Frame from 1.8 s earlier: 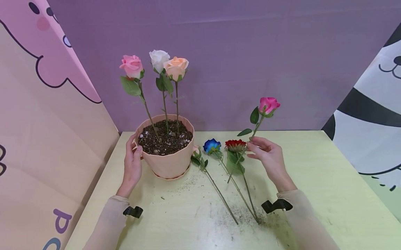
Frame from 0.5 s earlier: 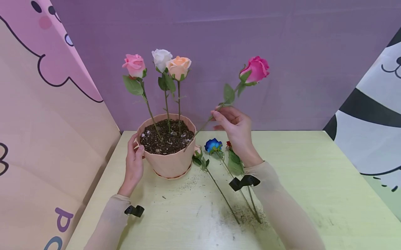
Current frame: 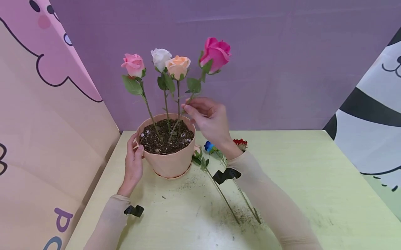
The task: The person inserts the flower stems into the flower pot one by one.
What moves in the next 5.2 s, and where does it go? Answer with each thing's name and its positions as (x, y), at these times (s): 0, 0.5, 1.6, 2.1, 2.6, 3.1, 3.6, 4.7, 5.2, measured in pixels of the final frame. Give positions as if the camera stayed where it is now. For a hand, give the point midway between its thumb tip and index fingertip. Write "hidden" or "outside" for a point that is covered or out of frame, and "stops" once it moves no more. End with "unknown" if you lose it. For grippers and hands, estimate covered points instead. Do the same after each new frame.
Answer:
magenta rose: (198, 85) (165, 94) (148, 102) (133, 106) (132, 109) (123, 112) stops
right hand: (194, 107) (169, 115) (160, 133) (158, 139) (157, 142) (161, 140) (180, 137) (231, 135) (245, 146)

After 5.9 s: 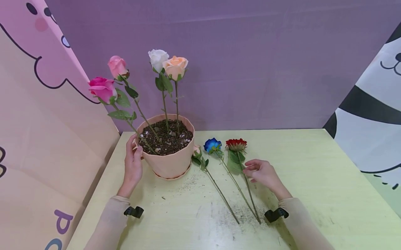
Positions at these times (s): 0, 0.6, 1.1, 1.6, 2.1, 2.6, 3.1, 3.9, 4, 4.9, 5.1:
red sunflower: (241, 165) (240, 166) (242, 162) (247, 152) (246, 143) (247, 134) (243, 120) (239, 98) (237, 96) (219, 80) (210, 80)
right hand: (249, 167) (248, 170) (250, 169) (252, 162) (251, 154) (247, 145) (241, 133) (233, 115) (231, 113) (216, 104) (209, 103)

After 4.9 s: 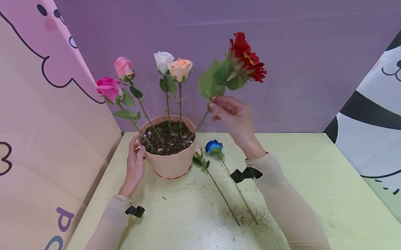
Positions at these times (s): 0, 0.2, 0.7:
red sunflower: (222, 82) (214, 82) (179, 91)
right hand: (218, 105) (212, 105) (188, 106)

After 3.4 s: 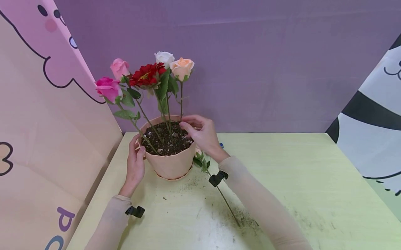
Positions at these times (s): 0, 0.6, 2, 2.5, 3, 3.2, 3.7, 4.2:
blue rose: (221, 146) (221, 146) (221, 146) (221, 146) (227, 168) (228, 167) (230, 156) (236, 137)
right hand: (190, 122) (202, 126) (234, 159) (233, 165) (233, 167) (234, 166) (237, 157) (242, 143)

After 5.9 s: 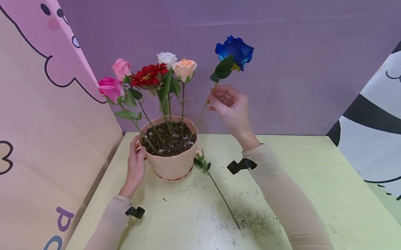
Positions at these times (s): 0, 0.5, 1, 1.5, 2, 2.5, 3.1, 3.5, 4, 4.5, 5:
blue rose: (217, 83) (187, 93) (188, 99) (192, 98) stops
right hand: (216, 97) (195, 112) (195, 122) (197, 128) (199, 127) (201, 127) (209, 138) (213, 150) (217, 166) (217, 172) (216, 173)

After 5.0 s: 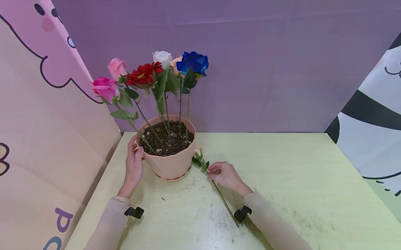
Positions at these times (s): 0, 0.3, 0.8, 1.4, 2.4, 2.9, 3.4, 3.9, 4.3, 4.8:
peach rose: (211, 178) (211, 178) (213, 175) (215, 163) (226, 133) (232, 112) (211, 93) (166, 106) (166, 113) (166, 107)
right hand: (215, 172) (215, 172) (217, 168) (221, 159) (231, 134) (234, 116) (211, 104) (179, 118) (178, 126) (177, 132)

